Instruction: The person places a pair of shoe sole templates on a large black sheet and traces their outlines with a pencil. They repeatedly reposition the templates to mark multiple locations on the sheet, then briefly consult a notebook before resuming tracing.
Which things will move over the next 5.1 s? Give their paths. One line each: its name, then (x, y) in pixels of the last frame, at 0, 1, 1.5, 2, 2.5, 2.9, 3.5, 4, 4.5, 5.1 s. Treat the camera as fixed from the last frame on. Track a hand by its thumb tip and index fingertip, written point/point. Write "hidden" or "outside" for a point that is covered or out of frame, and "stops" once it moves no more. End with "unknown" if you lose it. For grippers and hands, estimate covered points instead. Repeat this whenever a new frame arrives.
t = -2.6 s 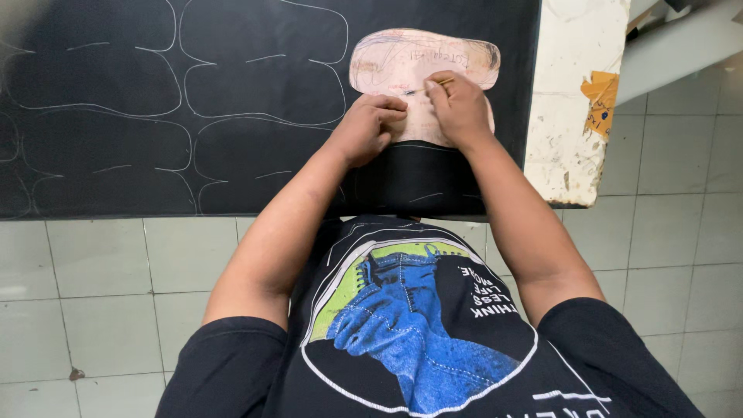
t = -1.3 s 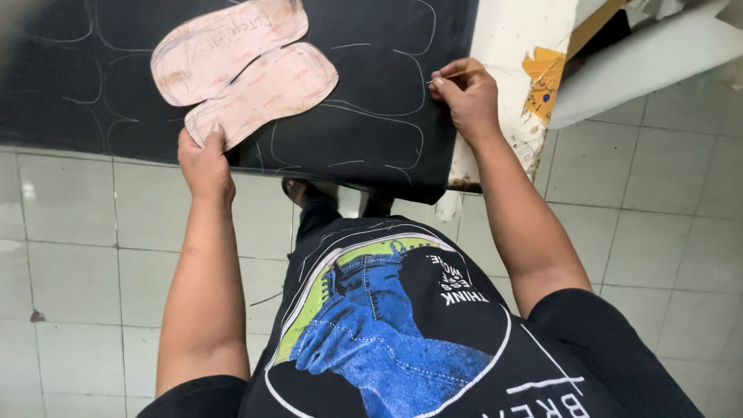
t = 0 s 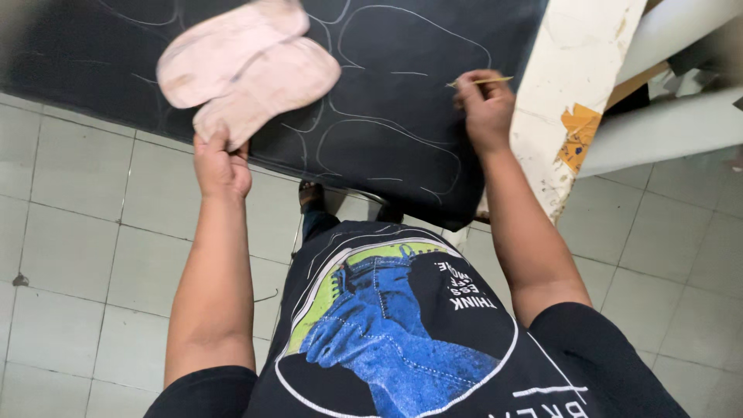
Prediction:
pink paired shoe sole template: (247, 70) (221, 68) (214, 81) (178, 73) outside outside outside outside outside outside
thin yellow pencil: (481, 81) (417, 69) (427, 39) (415, 35) (272, 67) (293, 30) outside outside outside outside
left hand: (220, 122)/(210, 112) (211, 135)/(210, 123) (202, 149)/(201, 138) (172, 144)/(165, 128) (24, 69)/(11, 54) outside outside outside outside outside
right hand: (460, 81)/(463, 80) (396, 68)/(402, 67) (404, 36)/(410, 38) (395, 36)/(399, 35) (256, 65)/(261, 65) (276, 29)/(282, 28) outside outside outside outside

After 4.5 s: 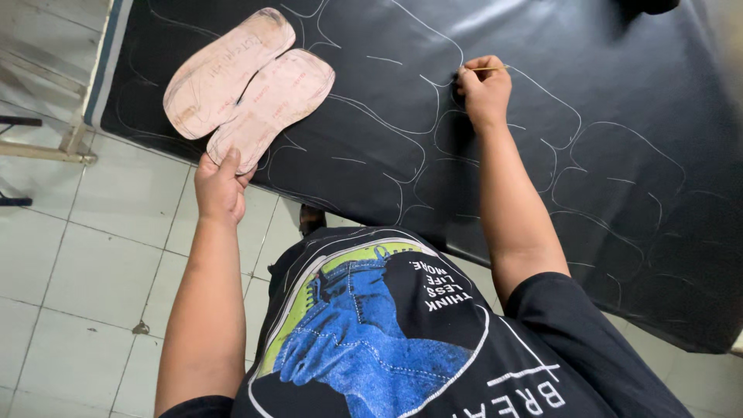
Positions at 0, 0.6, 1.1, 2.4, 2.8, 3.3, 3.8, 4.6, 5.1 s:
pink paired shoe sole template: (248, 87) (239, 87) (156, 54) (190, 51) (250, 81) (385, 148) (428, 239) (422, 237) (406, 231)
thin yellow pencil: (482, 70) (459, 101) (417, 87) outside (326, 63) (421, 208) (438, 318) (431, 327) (420, 319)
large black sheet: (418, 134) (418, 134) (418, 134) (418, 134) (418, 134) (418, 134) (367, 185) (361, 199) (371, 218)
left hand: (235, 150)/(229, 138) (223, 146)/(218, 134) (163, 114)/(150, 104) (162, 110)/(156, 101) (185, 127)/(188, 112) (198, 165)/(191, 158) (137, 124)/(137, 117) (108, 152)/(118, 144) (97, 158)/(114, 158)
right hand: (462, 65)/(467, 65) (440, 103)/(445, 103) (399, 90)/(402, 88) outside (323, 72)/(317, 79) (399, 204)/(400, 207) (418, 303)/(423, 300) (416, 311)/(421, 308) (406, 306)/(410, 298)

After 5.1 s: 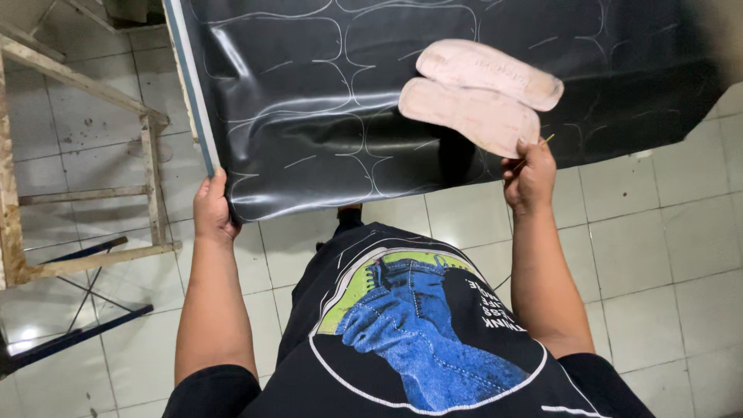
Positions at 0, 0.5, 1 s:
pink paired shoe sole template: (481, 94) (461, 69) outside
thin yellow pencil: (542, 143) (527, 109) (529, 63)
large black sheet: (447, 99) (446, 41) (428, 45)
left hand: (218, 169)/(228, 168) (223, 156)/(224, 157) (224, 127)/(208, 136)
right hand: (524, 141)/(523, 134) (506, 108)/(504, 98) (518, 59)/(515, 56)

